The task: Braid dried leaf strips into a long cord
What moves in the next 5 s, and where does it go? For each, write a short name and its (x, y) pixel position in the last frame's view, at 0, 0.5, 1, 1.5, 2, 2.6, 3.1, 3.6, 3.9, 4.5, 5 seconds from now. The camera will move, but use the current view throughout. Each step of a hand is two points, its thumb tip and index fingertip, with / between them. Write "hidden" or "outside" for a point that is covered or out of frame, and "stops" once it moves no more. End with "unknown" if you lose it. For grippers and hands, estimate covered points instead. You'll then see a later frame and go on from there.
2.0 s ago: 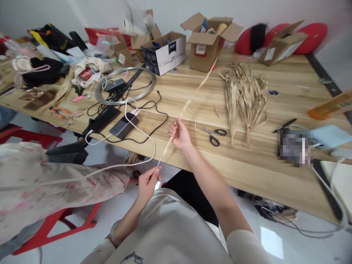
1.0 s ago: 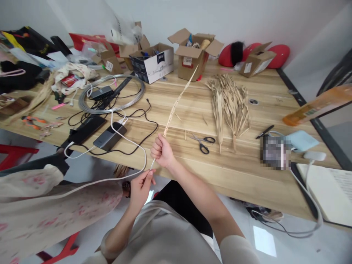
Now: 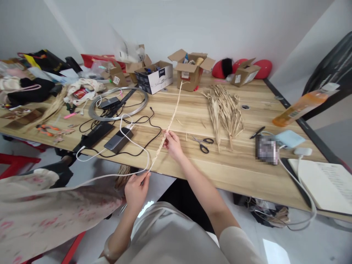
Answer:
braided leaf cord on wire: (170, 125) (171, 124) (175, 126) (175, 126) (174, 122) (176, 119) (176, 122) (176, 122) (177, 122) (180, 121) (180, 120)
left hand: (150, 174)/(149, 171) (149, 172)/(149, 171) (145, 171)/(144, 170) (142, 171)/(142, 169) (153, 166)/(151, 163) (149, 174)/(150, 170) (145, 178)/(147, 174) (146, 176)/(145, 176) (147, 178)/(145, 178) (154, 177)/(152, 177) (151, 179)/(152, 180)
right hand: (165, 133)/(163, 132) (167, 133)/(166, 131) (169, 132)/(171, 134) (168, 131)/(171, 134) (165, 133)/(168, 135) (171, 129)/(170, 128) (173, 128)/(173, 129) (174, 128)/(173, 125) (174, 127)/(172, 125) (178, 125)/(174, 124) (179, 124)/(174, 124)

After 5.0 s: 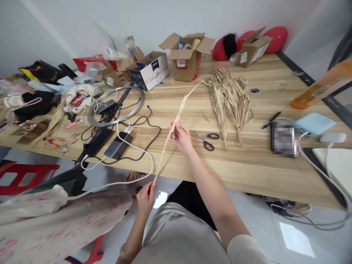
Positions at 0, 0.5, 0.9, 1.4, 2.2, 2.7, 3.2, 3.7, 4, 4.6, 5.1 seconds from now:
braided leaf cord on wire: (178, 118) (178, 119) (179, 121) (173, 122) (170, 126) (172, 124) (172, 123) (170, 121) (169, 120) (170, 117) (172, 118)
left hand: (154, 185)/(155, 184) (153, 185)/(153, 185) (152, 187)/(153, 189) (151, 186)/(152, 189) (149, 185)/(152, 187) (148, 183)/(153, 184) (147, 180)/(153, 181) (147, 177)/(152, 177) (147, 177)/(152, 179) (150, 175)/(154, 177) (153, 172)/(157, 177)
right hand: (176, 123)/(171, 123) (179, 121)/(175, 121) (178, 122)/(176, 123) (171, 128)/(169, 123) (163, 134)/(162, 132) (166, 131)/(164, 130) (164, 134)/(163, 131) (157, 140)/(159, 141) (157, 142)/(158, 143) (160, 137)/(159, 138) (163, 135)/(162, 137)

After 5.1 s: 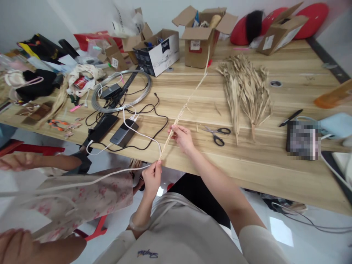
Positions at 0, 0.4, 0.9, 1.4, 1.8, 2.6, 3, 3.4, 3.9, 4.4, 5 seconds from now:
braided leaf cord on wire: (184, 108) (183, 105) (189, 110) (184, 103) (186, 105) (184, 98) (184, 95) (174, 94) (176, 99) (184, 111) (193, 105)
left hand: (160, 162)/(163, 168) (166, 164)/(163, 157) (162, 171)/(166, 170) (162, 160)/(166, 159) (164, 158)/(168, 159) (164, 158)/(165, 157) (163, 159)/(164, 158) (162, 158)/(163, 158) (167, 162)/(167, 160) (179, 170)/(180, 168) (173, 172)/(172, 174)
right hand: (172, 125)/(171, 128) (174, 121)/(172, 123) (182, 119)/(180, 121) (174, 125)/(174, 124) (174, 125)/(178, 126) (165, 140)/(166, 136) (165, 145)/(164, 137) (164, 144)/(165, 140) (169, 133)/(166, 130) (183, 120)/(181, 115) (183, 118)/(180, 117)

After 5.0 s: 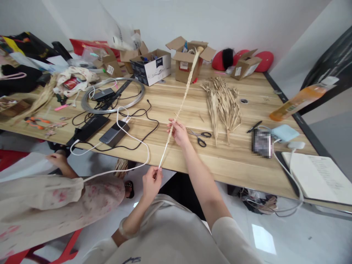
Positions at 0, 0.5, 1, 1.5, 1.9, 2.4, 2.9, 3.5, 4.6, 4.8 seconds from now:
braided leaf cord on wire: (180, 110) (176, 123) (166, 119) (172, 128) (171, 126) (173, 128) (173, 130) (175, 133) stops
left hand: (161, 168)/(160, 171) (143, 190)/(141, 190) (147, 180)/(146, 191) (141, 183)/(142, 184) (140, 182)/(144, 186) (141, 184)/(145, 187) (140, 184)/(142, 185) (144, 181)/(145, 184) (145, 180)/(145, 190) (145, 180)/(145, 189)
right hand: (171, 121)/(169, 120) (175, 120)/(174, 118) (160, 128)/(159, 128) (174, 120)/(171, 119) (173, 119)/(168, 116) (179, 118)/(174, 118) (183, 118)/(181, 117) (188, 116)/(182, 122) (179, 118)/(181, 131) (177, 118)/(178, 130)

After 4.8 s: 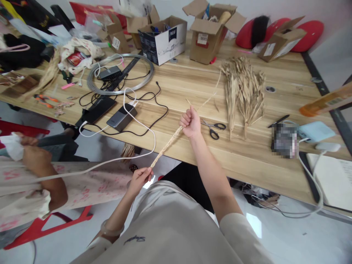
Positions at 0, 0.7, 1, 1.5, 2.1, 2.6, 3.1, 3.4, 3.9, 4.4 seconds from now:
braided leaf cord on wire: (186, 122) (185, 115) (185, 114) (188, 108) (191, 108) (188, 109) (191, 104) (192, 97) (190, 110) (195, 125)
left hand: (153, 168)/(152, 176) (156, 160)/(158, 167) (159, 156)/(162, 163) (163, 156)/(165, 157) (162, 168)/(164, 173) (163, 167)/(163, 171) (164, 158)/(165, 160) (166, 154)/(166, 156) (156, 162)/(156, 161) (146, 185)/(146, 188)
right hand: (191, 105)/(191, 118) (175, 112)/(180, 124) (176, 111)/(181, 125) (177, 112)/(180, 125) (183, 110)/(183, 122) (179, 112)/(181, 123) (176, 112)/(179, 124) (173, 110)/(175, 125) (188, 105)/(187, 106) (219, 104)/(209, 106)

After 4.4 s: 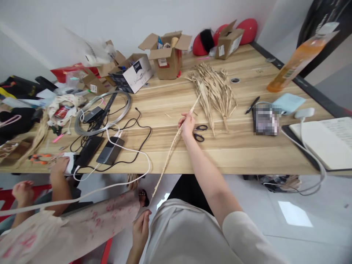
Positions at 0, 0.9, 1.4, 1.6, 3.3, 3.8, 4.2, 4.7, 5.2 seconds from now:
braided leaf cord on wire: (177, 136) (178, 139) (171, 137) (170, 137) (158, 133) (159, 131) (161, 127) (164, 124) (164, 124)
slim bunch of dried leaves: (205, 99) (205, 99) (205, 99) (205, 99) (205, 99) (205, 99) (205, 99) (200, 96) (173, 100)
left hand: (149, 213)/(151, 217) (142, 214)/(143, 221) (139, 206)/(140, 215) (139, 203)/(140, 211) (161, 178)/(159, 167) (162, 181)/(164, 182) (151, 166)/(154, 154) (170, 112)/(167, 105) (181, 123)/(180, 120)

